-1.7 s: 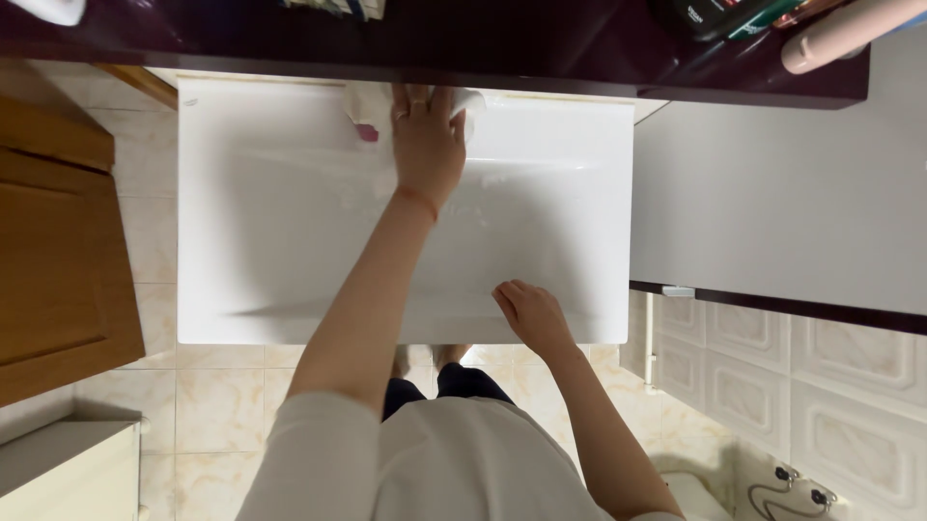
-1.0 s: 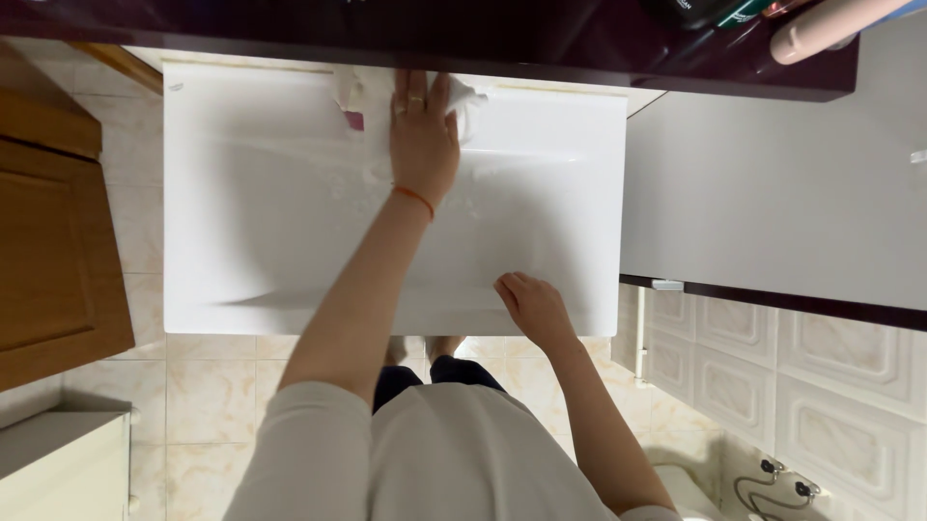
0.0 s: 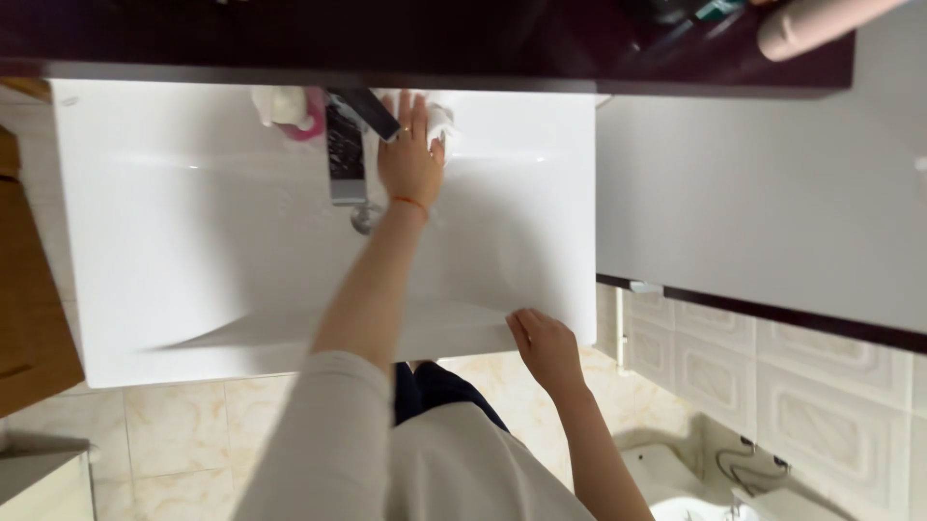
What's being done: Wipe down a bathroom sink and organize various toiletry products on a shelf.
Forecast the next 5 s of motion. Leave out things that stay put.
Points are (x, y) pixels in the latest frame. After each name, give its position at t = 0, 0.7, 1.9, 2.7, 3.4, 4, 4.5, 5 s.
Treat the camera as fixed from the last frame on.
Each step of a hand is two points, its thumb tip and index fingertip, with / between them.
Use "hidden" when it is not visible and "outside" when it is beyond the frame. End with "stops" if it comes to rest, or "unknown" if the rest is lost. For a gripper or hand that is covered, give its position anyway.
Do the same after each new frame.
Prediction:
white cleaning cloth: (426, 127) (428, 215) (268, 244) (286, 296) (309, 339) (173, 135) (204, 128) (202, 124)
pink soap pump bottle: (293, 113) (293, 113) (293, 113) (293, 113) (295, 105) (297, 97) (340, 278) (354, 300)
left hand: (447, 147)/(440, 105) (440, 257)/(439, 221) (302, 283)/(284, 232) (329, 319)/(319, 280) (323, 377)/(322, 333) (239, 154)/(210, 106) (265, 154)/(245, 103) (251, 64)/(249, 68)
right hand: (510, 318)/(516, 324) (536, 320)/(534, 328) (537, 352)/(540, 360) (542, 353)/(546, 359) (512, 330)/(513, 342) (239, 124)/(291, 81) (289, 283)/(323, 250) (308, 306)/(337, 272)

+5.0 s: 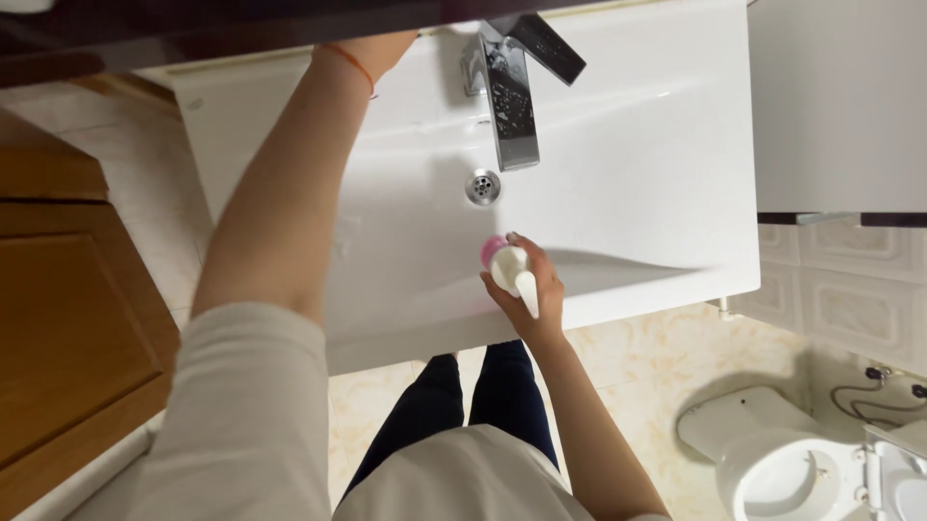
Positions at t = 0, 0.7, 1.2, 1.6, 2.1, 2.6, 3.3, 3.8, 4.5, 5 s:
white cleaning cloth: (356, 88) (353, 82) (499, 39) (466, 56) (522, 51) (685, 28) (391, 122) (332, 131) (502, 191) (511, 188)
pink soap pump bottle: (507, 266) (502, 252) (542, 249) (595, 195) outside (733, 137) (617, 21) (614, 29) (603, 36) (591, 43)
left hand: (408, 13)/(403, 18) (414, 108)/(390, 61) (484, 97)/(470, 31) (464, 93)/(445, 33) (496, 89)/(512, 33) (674, 31)/outside (398, 160)/(413, 118) (339, 183)/(361, 127) (496, 232)/(517, 186) (504, 146)/(510, 135)
right hand: (482, 275)/(514, 237) (478, 267)/(508, 227) (520, 258)/(556, 221) (568, 197)/(608, 161) (562, 1)/outside (708, 130)/(758, 103) (594, 21)/outside (574, 45)/outside (579, 49)/(570, 38) (544, 165)/(555, 136)

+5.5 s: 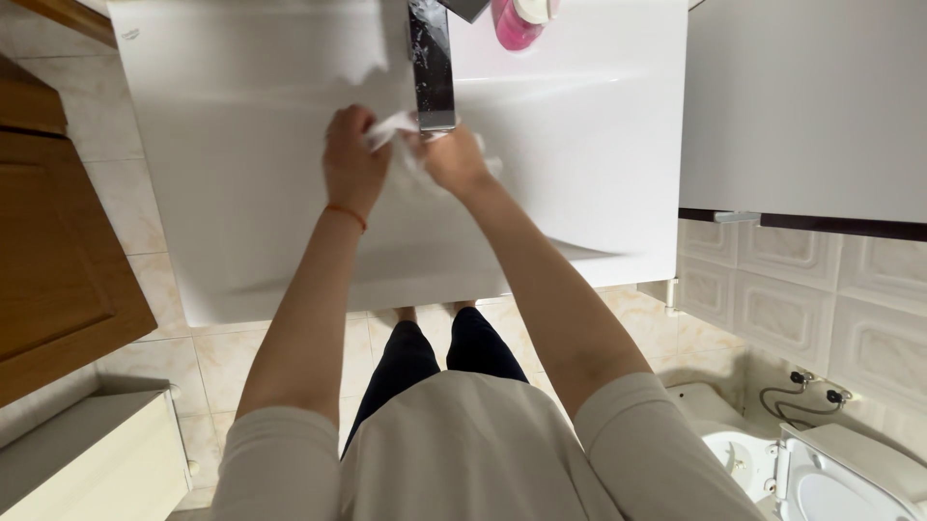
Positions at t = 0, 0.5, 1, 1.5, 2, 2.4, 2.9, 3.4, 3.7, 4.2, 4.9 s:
white cleaning cloth: (413, 148) (483, 176) (440, 180) (465, 190) (460, 185) (458, 178) (379, 164) (462, 138) (433, 178) (474, 162) (469, 135)
left hand: (383, 137)/(370, 123) (482, 117)/(476, 105) (419, 152)/(412, 159) (471, 132)/(476, 114) (455, 123)/(458, 119) (460, 136)/(463, 122) (331, 175)/(326, 173) (469, 172)/(451, 131) (439, 135)/(446, 135) (457, 108)/(466, 128) (448, 115)/(446, 112)
right hand: (414, 133)/(417, 125) (488, 155)/(490, 115) (425, 119)/(426, 113) (475, 132)/(468, 118) (466, 130)/(464, 125) (431, 186)/(441, 118) (420, 155)/(412, 120) (465, 127)/(473, 90) (484, 139)/(483, 118) (447, 142)/(450, 109) (454, 150)/(467, 147)

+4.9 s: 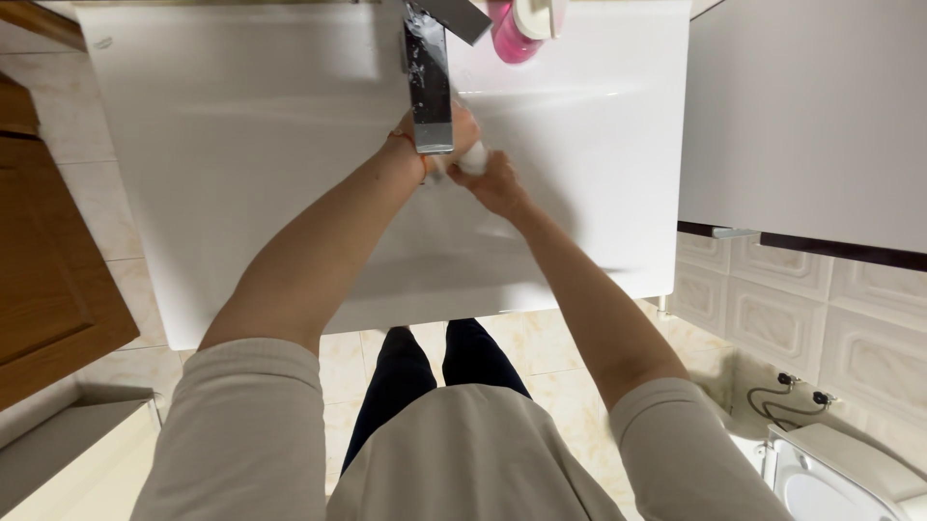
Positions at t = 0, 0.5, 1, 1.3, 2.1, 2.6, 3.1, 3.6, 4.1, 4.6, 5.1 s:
white cleaning cloth: (469, 159) (479, 158) (466, 150) (450, 157) (444, 160) (458, 148) (437, 177) (369, 164) (468, 170) (418, 185) (374, 198)
left hand: (448, 140)/(445, 137) (480, 137)/(476, 141) (440, 148)/(437, 115) (441, 129)/(439, 133) (419, 145)/(424, 124) (443, 151)/(438, 121) (434, 157)/(425, 122) (334, 207)/(319, 177) (428, 116)/(440, 114) (448, 172)/(447, 157) (450, 127)/(443, 136)
right hand: (454, 175)/(467, 171) (465, 173)/(482, 192) (456, 183)/(477, 160) (430, 169)/(443, 128) (459, 141)/(455, 136) (469, 144)/(470, 138) (426, 189)/(430, 134) (412, 145)/(416, 122) (506, 170)/(477, 141) (455, 154)/(424, 150) (463, 137)/(442, 147)

